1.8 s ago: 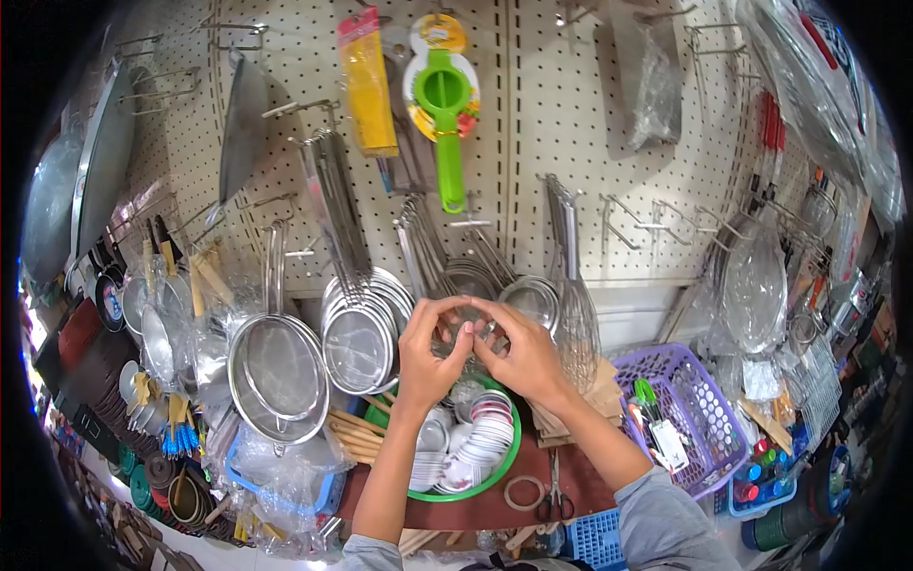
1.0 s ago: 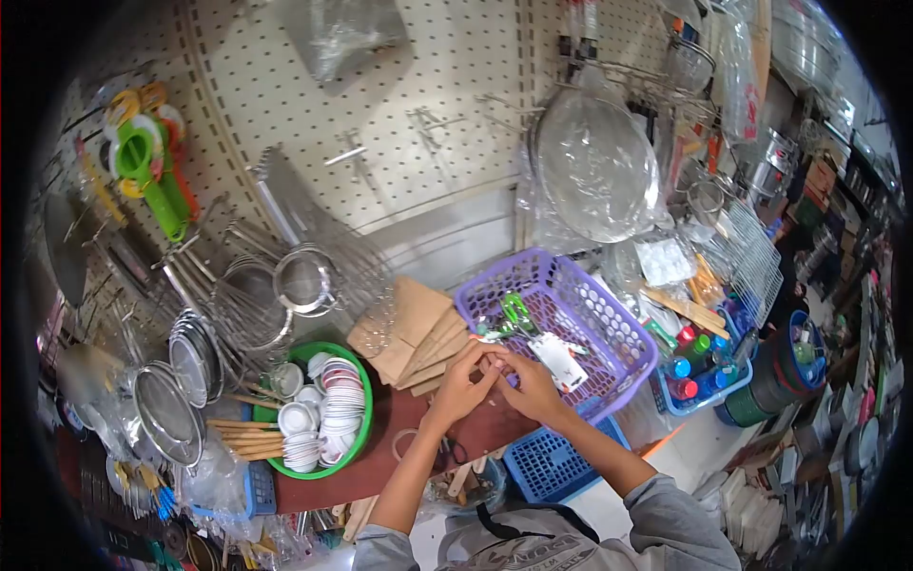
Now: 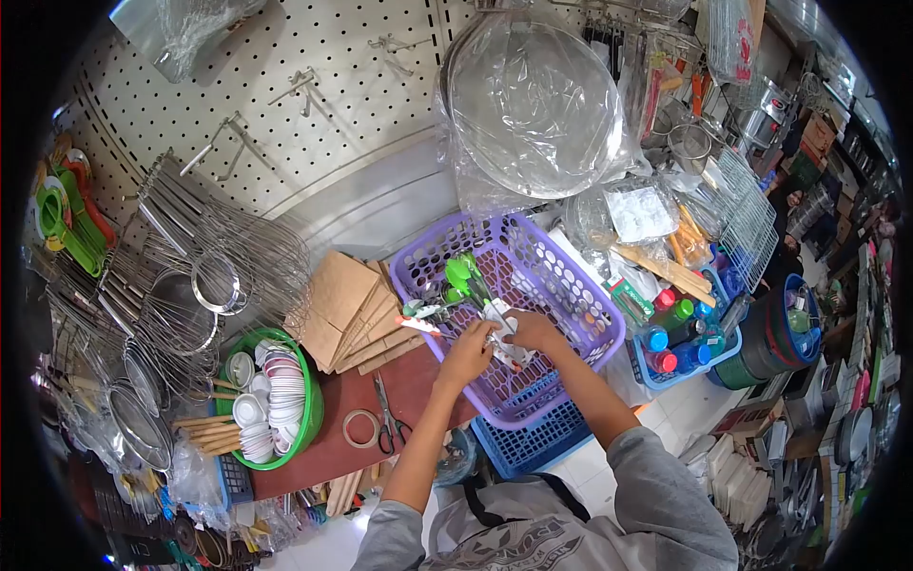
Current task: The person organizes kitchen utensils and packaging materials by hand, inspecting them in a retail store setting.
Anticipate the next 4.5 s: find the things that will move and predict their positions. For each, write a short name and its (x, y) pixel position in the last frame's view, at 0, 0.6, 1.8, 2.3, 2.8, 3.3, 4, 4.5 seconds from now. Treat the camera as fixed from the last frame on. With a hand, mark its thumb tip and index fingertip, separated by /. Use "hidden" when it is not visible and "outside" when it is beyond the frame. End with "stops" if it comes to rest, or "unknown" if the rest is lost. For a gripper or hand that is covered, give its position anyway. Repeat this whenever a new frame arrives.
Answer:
green-tipped tongs on card: (479, 294) (486, 312) (390, 329) (334, 318) (333, 244) (336, 211) (280, 242) (294, 237)
left hand: (490, 349)/(498, 326) (482, 341)/(487, 308) (363, 322)/(316, 281) (295, 313)/(232, 258) (295, 221)/(258, 162) (294, 183)/(259, 133) (239, 221)/(201, 178) (253, 216)/(221, 178)
right hand: (506, 347)/(509, 313) (496, 307)/(486, 298) (376, 333)/(372, 268) (304, 317)/(289, 231) (296, 223)/(297, 141) (294, 188)/(295, 113) (237, 230)/(225, 158) (253, 222)/(241, 156)

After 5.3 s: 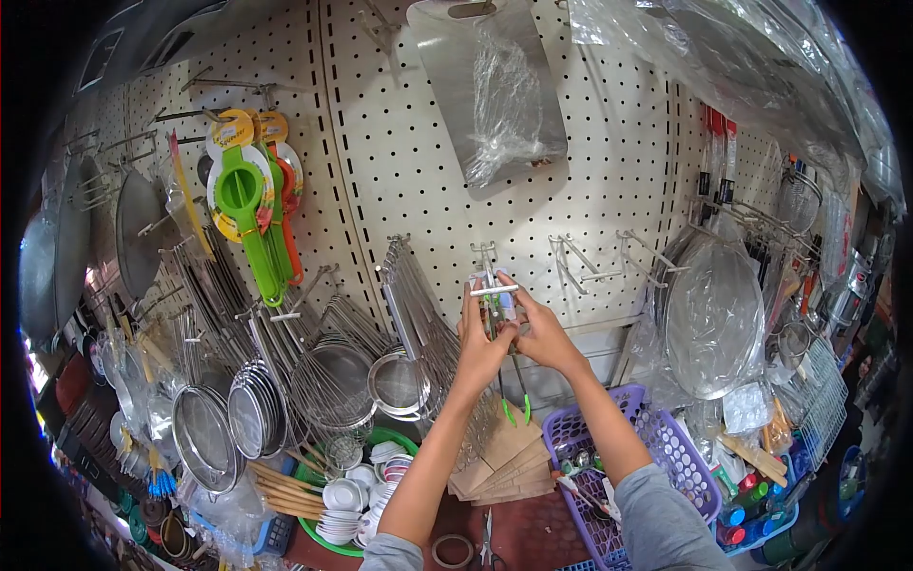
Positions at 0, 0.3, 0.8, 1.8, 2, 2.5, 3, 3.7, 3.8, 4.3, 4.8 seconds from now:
green-tipped tongs on card: hidden hidden hidden (627, 479) (624, 478) (626, 478) (635, 474) (611, 490) (602, 498) (532, 507) (511, 481)
left hand: (512, 327)/(479, 284) (517, 331)/(479, 286) (548, 410)/(526, 365) (615, 493)/(619, 488) (614, 496)/(616, 491) (609, 501)/(625, 479) (621, 491)/(627, 469) (592, 480)/(587, 464) (583, 482)/(576, 463) (522, 489)/(492, 452) (511, 462)/(469, 412)
right hand: (508, 333)/(501, 273) (504, 335)/(502, 281) (539, 418)/(536, 383) (620, 493)/(627, 471) (619, 504)/(627, 478) (619, 489)/(617, 469) (634, 463)/(618, 457) (606, 476)/(605, 463) (590, 473)/(590, 463) (522, 475)/(521, 459) (510, 443)/(522, 399)

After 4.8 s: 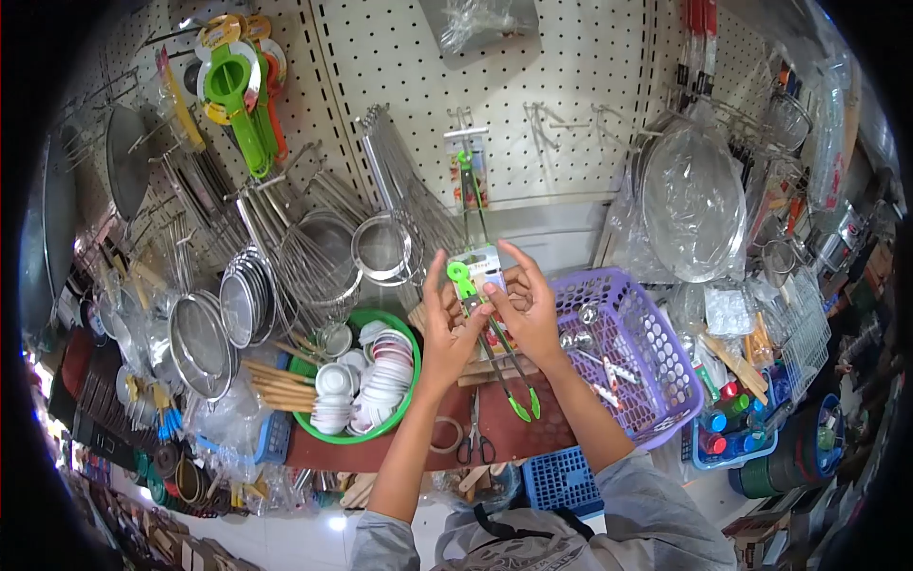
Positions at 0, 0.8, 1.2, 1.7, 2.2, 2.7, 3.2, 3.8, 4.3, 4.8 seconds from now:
green-tipped tongs on card: (489, 328) (486, 243) (488, 231) (482, 212) (475, 201) stops
small ladle with white patterned handle: (560, 363) (560, 363) (560, 363) (560, 363) (560, 363) (560, 363) (560, 364) (561, 365) (562, 375) (569, 382)
left hand: (489, 307)/(446, 256) (478, 197)/(451, 152) (477, 189)/(446, 151) (470, 178)/(445, 143) (480, 181)/(440, 142) (496, 202)/(440, 158) (554, 328)/(540, 299) (564, 380)/(565, 376) (560, 371)/(551, 366) (556, 367)/(552, 363)
right hand: (487, 288)/(498, 244) (480, 187)/(490, 147) (481, 181)/(491, 143) (478, 169)/(483, 133) (477, 166)/(479, 132) (498, 204)/(502, 166) (555, 332)/(552, 316) (566, 382)/(564, 364) (562, 384)/(559, 373) (567, 393)/(566, 380)

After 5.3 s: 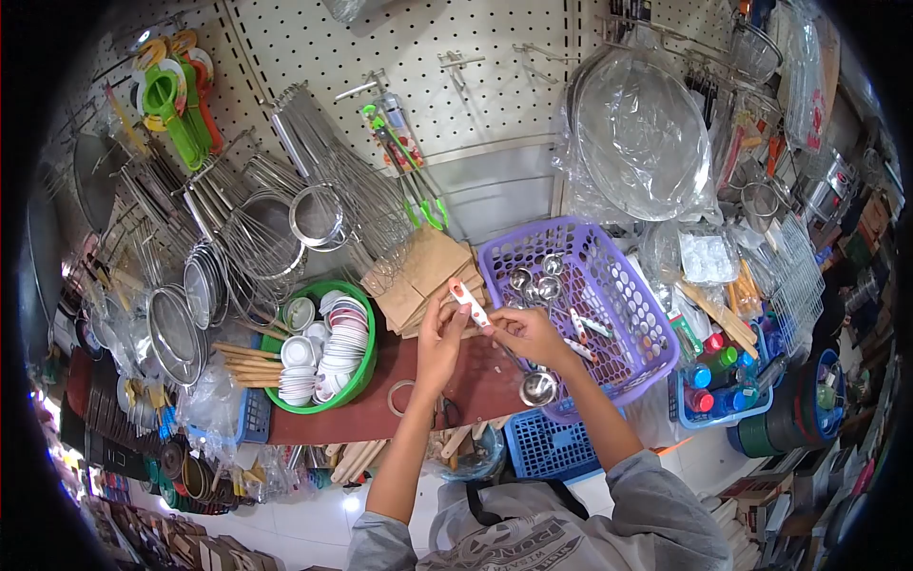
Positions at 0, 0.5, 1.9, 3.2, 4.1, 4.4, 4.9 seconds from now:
small ladle with white patterned handle: (496, 337) (418, 321) (379, 186) (389, 192) (398, 191) (400, 182) (396, 167)
left hand: (467, 307)/(457, 284) (412, 295)/(393, 256) (376, 139)/(363, 107) (378, 136)/(371, 113) (380, 131)/(370, 108) (381, 131)/(370, 108) (381, 127)/(371, 98)
right hand: (486, 331)/(485, 324) (417, 315)/(419, 294) (375, 158)/(368, 102) (378, 156)/(370, 104) (383, 149)/(377, 104) (390, 148)/(381, 107) (391, 137)/(385, 102)

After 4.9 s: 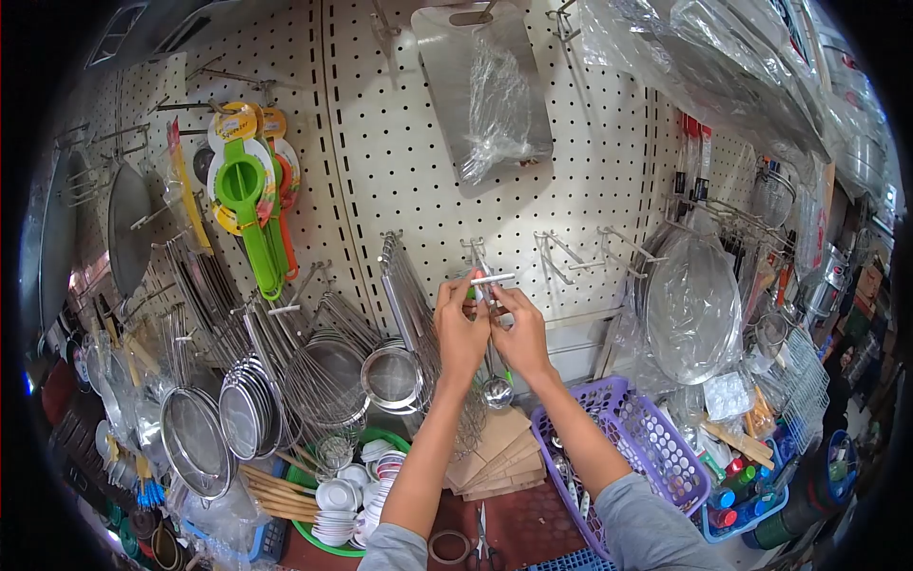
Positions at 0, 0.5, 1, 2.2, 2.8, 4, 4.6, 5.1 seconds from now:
small ladle with white patterned handle: hidden hidden hidden (605, 452) (639, 429) (608, 463) (534, 474) (501, 465)
left hand: (481, 305)/(474, 271) (478, 307)/(471, 275) (517, 368)/(498, 341) (608, 481)/(610, 476) (609, 471)/(618, 449) (608, 470)/(609, 469) (534, 484)/(535, 478) (494, 462)/(471, 432)
right hand: (488, 316)/(488, 279) (486, 309)/(487, 280) (515, 377)/(514, 339) (612, 483)/(620, 475) (644, 430)/(646, 430) (608, 452)/(601, 436) (528, 461)/(525, 429) (490, 450)/(494, 401)

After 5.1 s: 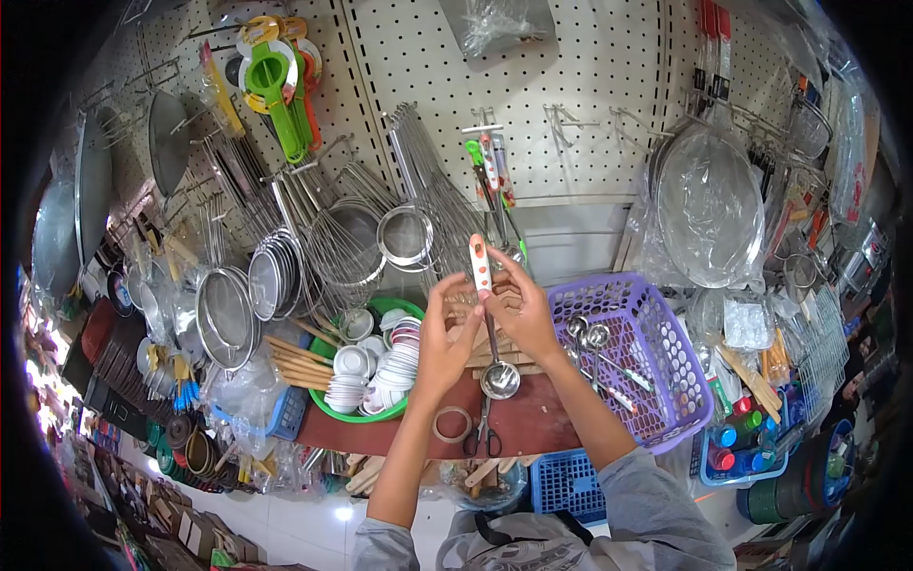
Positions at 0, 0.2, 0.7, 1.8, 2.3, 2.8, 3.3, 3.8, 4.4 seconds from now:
small ladle with white patterned handle: (489, 314) (488, 284) (497, 232) (500, 222) (502, 214) (501, 208) stops
left hand: (482, 309)/(463, 276) (477, 256)/(458, 207) (484, 197)/(473, 150) (486, 183)/(477, 144) (488, 174)/(475, 144) (486, 169)/(476, 138) (489, 176)/(476, 145) (537, 263)/(528, 247) (603, 384)/(605, 380)
right hand: (480, 297)/(488, 248) (477, 267)/(488, 212) (486, 207)/(497, 156) (493, 194)/(498, 150) (498, 188)/(496, 146) (497, 185)/(495, 142) (499, 189)/(496, 148) (534, 281)/(534, 243) (604, 399)/(609, 384)

